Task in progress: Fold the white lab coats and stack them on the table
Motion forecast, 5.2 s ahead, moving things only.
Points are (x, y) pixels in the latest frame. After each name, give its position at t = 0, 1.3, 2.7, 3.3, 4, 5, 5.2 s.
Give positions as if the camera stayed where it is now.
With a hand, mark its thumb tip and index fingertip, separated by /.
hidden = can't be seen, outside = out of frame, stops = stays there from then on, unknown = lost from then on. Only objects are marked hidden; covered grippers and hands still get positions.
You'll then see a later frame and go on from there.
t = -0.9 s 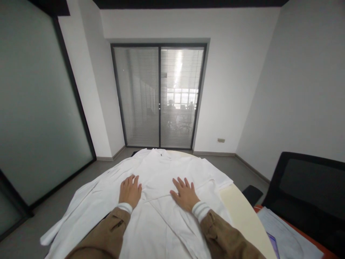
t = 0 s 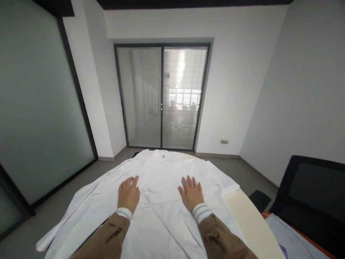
white lab coat: (164, 203) (166, 210) (186, 212) (183, 215) (182, 216) (182, 209) (183, 210)
left hand: (135, 187)/(137, 177) (133, 188)/(132, 181) (149, 250)/(159, 214) outside (153, 201)/(151, 198) (154, 199)/(152, 193) (153, 201)/(153, 191)
right hand: (181, 187)/(184, 178) (167, 211)/(161, 199) (172, 193)/(168, 189) (174, 192)/(170, 190) (171, 195)/(170, 195) unknown

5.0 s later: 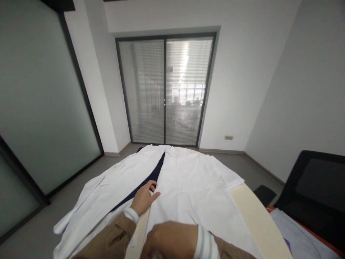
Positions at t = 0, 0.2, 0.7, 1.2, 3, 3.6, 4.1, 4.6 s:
white lab coat: (186, 201) (187, 202) (189, 201) (187, 197) (177, 184) (185, 197) (194, 206) (191, 205)
left hand: (158, 192)/(157, 186) (158, 193)/(157, 184) (164, 214)/(167, 211) (164, 177)/(164, 172) (161, 176)/(163, 171) (175, 192)/(177, 181) (179, 203)/(181, 186) (180, 206)/(181, 186)

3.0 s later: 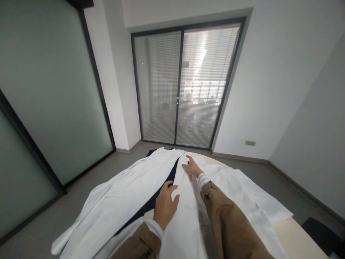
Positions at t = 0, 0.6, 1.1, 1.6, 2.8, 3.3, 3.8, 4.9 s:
white lab coat: (197, 209) (208, 230) (221, 247) (216, 245) (210, 245) (208, 241) (211, 243) (204, 239)
left hand: (176, 194)/(178, 187) (195, 223)/(196, 204) (202, 242)/(202, 214) (203, 248)/(202, 215) (203, 251)/(210, 224) outside outside outside

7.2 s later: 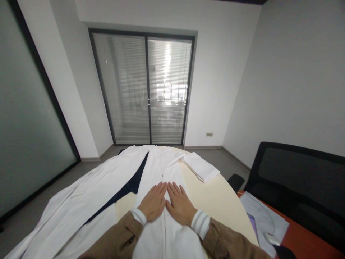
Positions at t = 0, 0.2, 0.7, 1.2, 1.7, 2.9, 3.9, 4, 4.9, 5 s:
white lab coat: (164, 201) (164, 202) (166, 204) (165, 202) (168, 196) (169, 191) (165, 188) stops
left hand: (164, 199)/(168, 186) (164, 198)/(168, 187) (168, 206)/(169, 190) (166, 203)/(169, 191) (166, 191)/(166, 187) (165, 186)/(166, 177) stops
right hand: (166, 202)/(166, 185) (165, 221)/(163, 196) outside (169, 202)/(164, 203) (169, 183)/(169, 185) (185, 159)/(184, 155) (175, 155)/(173, 153) (176, 155)/(174, 152) (180, 153)/(178, 153) (180, 151)/(178, 151)

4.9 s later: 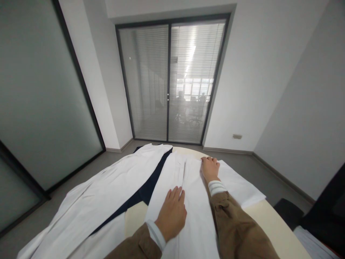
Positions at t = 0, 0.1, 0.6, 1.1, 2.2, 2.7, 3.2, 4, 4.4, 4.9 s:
white lab coat: (186, 205) (186, 205) (185, 204) (184, 204) (174, 196) (174, 198) (174, 200) (183, 213) (186, 225) (182, 227)
left hand: (185, 207)/(186, 192) (185, 207)/(186, 192) (185, 207)/(185, 191) (186, 207)/(182, 188) (185, 203)/(176, 186) (185, 204)/(176, 186) (184, 205)/(176, 187) (180, 202)/(176, 188) (183, 195)/(176, 184) outside
right hand: (205, 161)/(202, 159) (205, 159)/(202, 157) (198, 160)/(197, 158) (178, 172)/(179, 166) (171, 154)/(171, 157) (172, 155)/(171, 149) (169, 165)/(168, 159) (184, 179)/(186, 170) (188, 202)/(190, 187) (193, 199)/(189, 188)

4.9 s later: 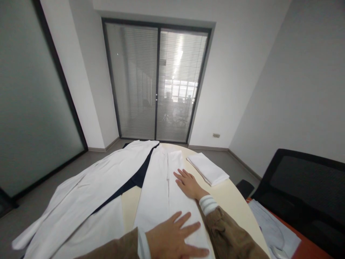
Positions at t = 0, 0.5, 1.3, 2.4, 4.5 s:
white lab coat: (169, 198) (170, 196) (168, 193) (176, 205) (176, 216)
left hand: outside/(210, 251) (174, 201)/(182, 197) (150, 169)/(151, 170) (150, 187)/(154, 187) (149, 187)/(146, 174)
right hand: (177, 180)/(174, 173) (178, 178)/(180, 170) (182, 169)/(184, 169) (203, 194)/(189, 183) unknown

